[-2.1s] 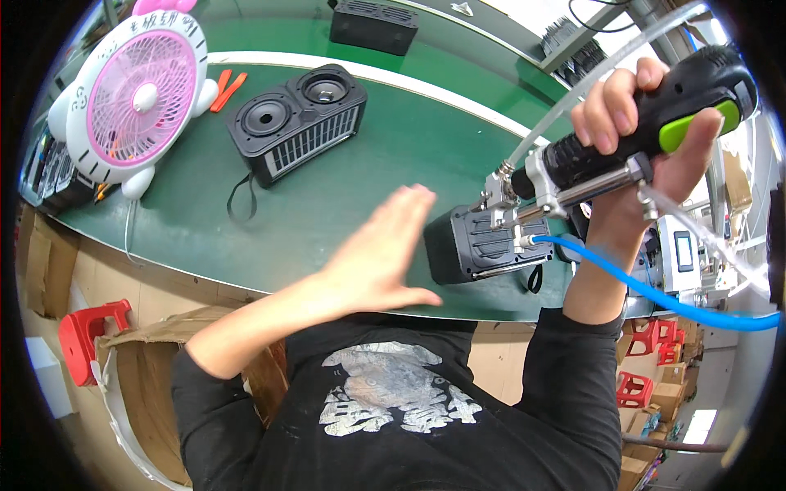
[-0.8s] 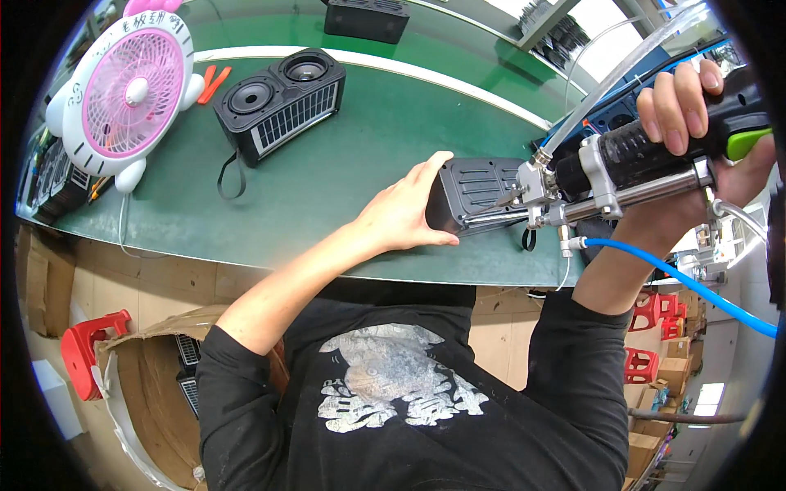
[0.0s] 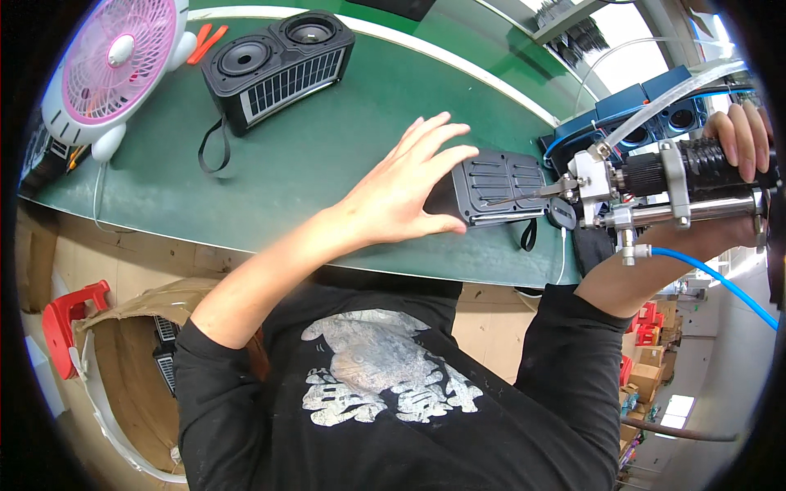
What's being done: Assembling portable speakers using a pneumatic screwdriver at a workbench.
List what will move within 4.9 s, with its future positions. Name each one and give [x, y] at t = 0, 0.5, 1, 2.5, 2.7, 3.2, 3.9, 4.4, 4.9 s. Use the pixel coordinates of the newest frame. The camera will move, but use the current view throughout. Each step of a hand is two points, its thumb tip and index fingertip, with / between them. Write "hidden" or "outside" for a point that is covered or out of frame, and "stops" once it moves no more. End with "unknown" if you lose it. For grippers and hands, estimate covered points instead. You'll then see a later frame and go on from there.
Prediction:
pneumatic screwdriver: [661, 180] [646, 176] [633, 176] [624, 94] stops
black portable solar speaker: [489, 189] [487, 188] [486, 190] [454, 251] [447, 247] [436, 240] [452, 252] [470, 276] [459, 290]
left hand: [451, 235]/[475, 140] [450, 242]/[466, 144] [447, 235]/[462, 146] [256, 343]/[253, 241] [260, 330]/[258, 236] [258, 331]/[260, 242] [257, 371]/[254, 276] [318, 391]/[315, 374] [301, 394]/[294, 372]

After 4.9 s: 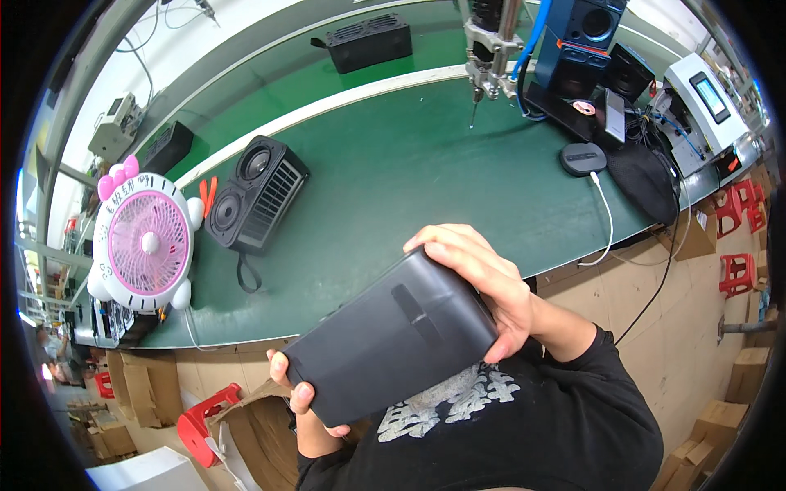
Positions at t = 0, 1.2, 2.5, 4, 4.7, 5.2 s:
black portable solar speaker: [388, 336] [322, 435] hidden hidden hidden hidden
black portable solar speaker: [368, 44] [368, 44] [368, 44] [390, 95] [341, 255] [437, 216]
left hand: [349, 426]/[318, 411] [334, 450]/[337, 442] [387, 125]/[356, 80] [379, 176]/[324, 114] [425, 320]/[335, 296] [426, 365]/[441, 317]
right hand: [479, 378]/[420, 241] [345, 305]/[336, 275] outside [692, 121]/[674, 48] [429, 328]/[424, 267] [497, 252]/[503, 198]

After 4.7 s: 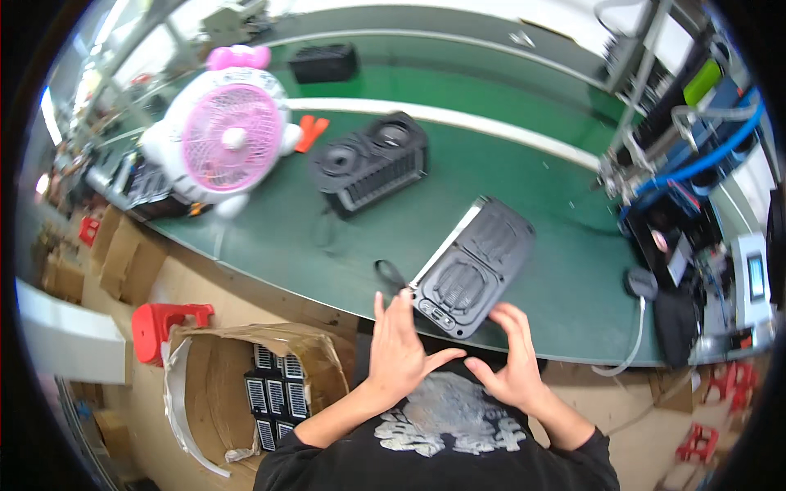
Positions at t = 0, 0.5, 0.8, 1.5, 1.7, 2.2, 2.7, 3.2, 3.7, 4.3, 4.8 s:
pneumatic screwdriver: [669, 117] [669, 117] [669, 117] [669, 117] [669, 117] [669, 117] [669, 117] [669, 117] [701, 151] [693, 180] [675, 211]
black portable solar speaker: [473, 268] [525, 276] [553, 286] [538, 275] [531, 275] [522, 278] [521, 277] [527, 268] [520, 271] stops
left hand: [458, 353]/[401, 294] [455, 394]/[501, 358] [476, 305]/[527, 233] [518, 331]/[543, 249] [516, 333]/[544, 250] [522, 331]/[544, 249] [519, 333]/[543, 252] [527, 316]/[538, 237] [531, 314]/[538, 234] [533, 316]/[539, 237] [535, 318]/[540, 240]
right hand: [464, 362]/[491, 309] [553, 326]/[575, 285] [510, 341]/[574, 288] [550, 309]/[569, 285] [562, 302]/[572, 284] [570, 292]/[578, 281] [569, 285]/[576, 270] [716, 127]/[690, 94] unknown

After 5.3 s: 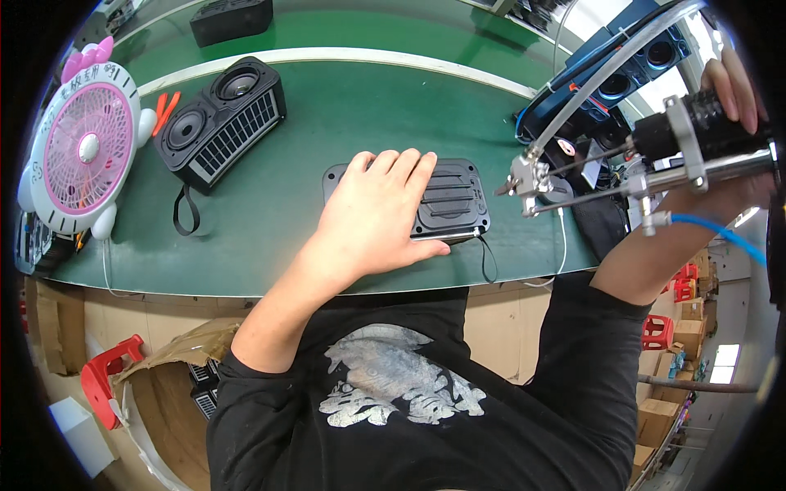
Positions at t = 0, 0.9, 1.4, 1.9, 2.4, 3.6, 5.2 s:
pneumatic screwdriver: [682, 133] [641, 170] [619, 189] [638, 71] [548, 41] [644, 140] hidden
left hand: [437, 242]/[426, 155] [432, 245]/[428, 157] [440, 244]/[428, 157] [409, 249]/[391, 144] [384, 249]/[370, 157] [357, 259]/[349, 150] [48, 256]/[35, 250]

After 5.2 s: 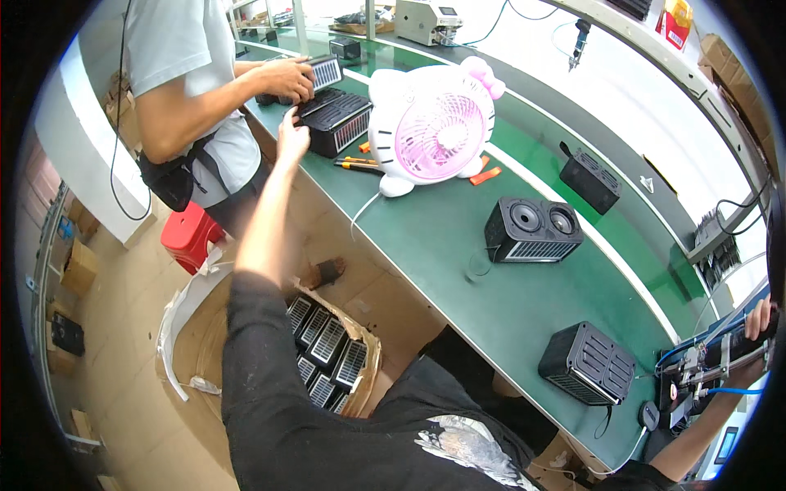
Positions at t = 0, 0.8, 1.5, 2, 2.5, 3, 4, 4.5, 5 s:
pneumatic screwdriver: hidden [737, 340] [691, 282] [669, 281] [692, 296] [724, 340] [709, 342] [687, 345] [712, 341]
black portable solar speaker: [587, 363] [587, 363] [593, 365] [600, 365] [597, 363] [595, 363] [600, 366] [594, 358] [604, 364]
left hand: [303, 128]/[294, 108] [291, 136]/[282, 124] [544, 376]/[574, 311] [554, 379]/[588, 317] [560, 381]/[590, 319] [322, 152]/[309, 122] [549, 384]/[597, 326] stops

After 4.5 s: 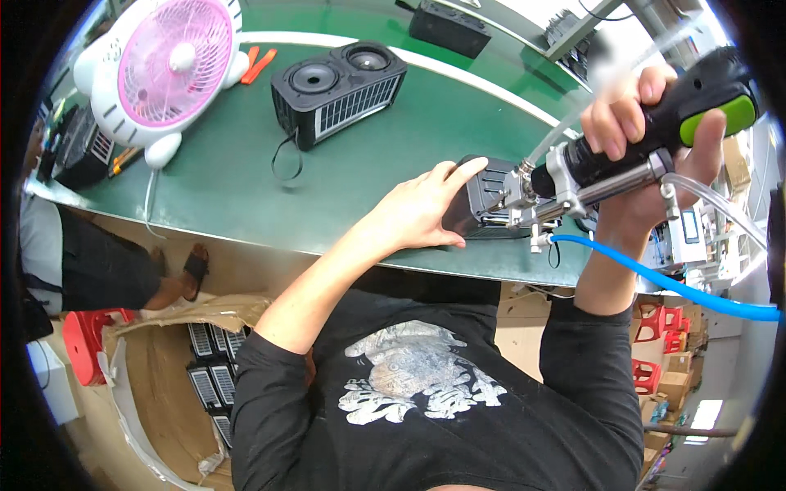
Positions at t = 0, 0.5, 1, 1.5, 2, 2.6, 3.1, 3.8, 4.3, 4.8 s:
pneumatic screwdriver: [620, 145] [656, 136] [598, 87] [619, 104] [619, 104] [619, 104] [619, 104] [619, 104] hidden hidden
black portable solar speaker: [497, 199] [516, 200] [529, 209] [534, 230] [508, 237] [495, 250] [487, 257] [334, 361] [191, 415] [210, 382]
left hand: [457, 245]/[480, 159] [452, 244]/[476, 159] [440, 244]/[464, 168] [419, 274]/[437, 241] [397, 311]/[392, 247] [418, 302]/[447, 304] [420, 302]/[449, 308] [327, 376]/[289, 372] [209, 434]/[206, 426] [215, 352]/[222, 348]

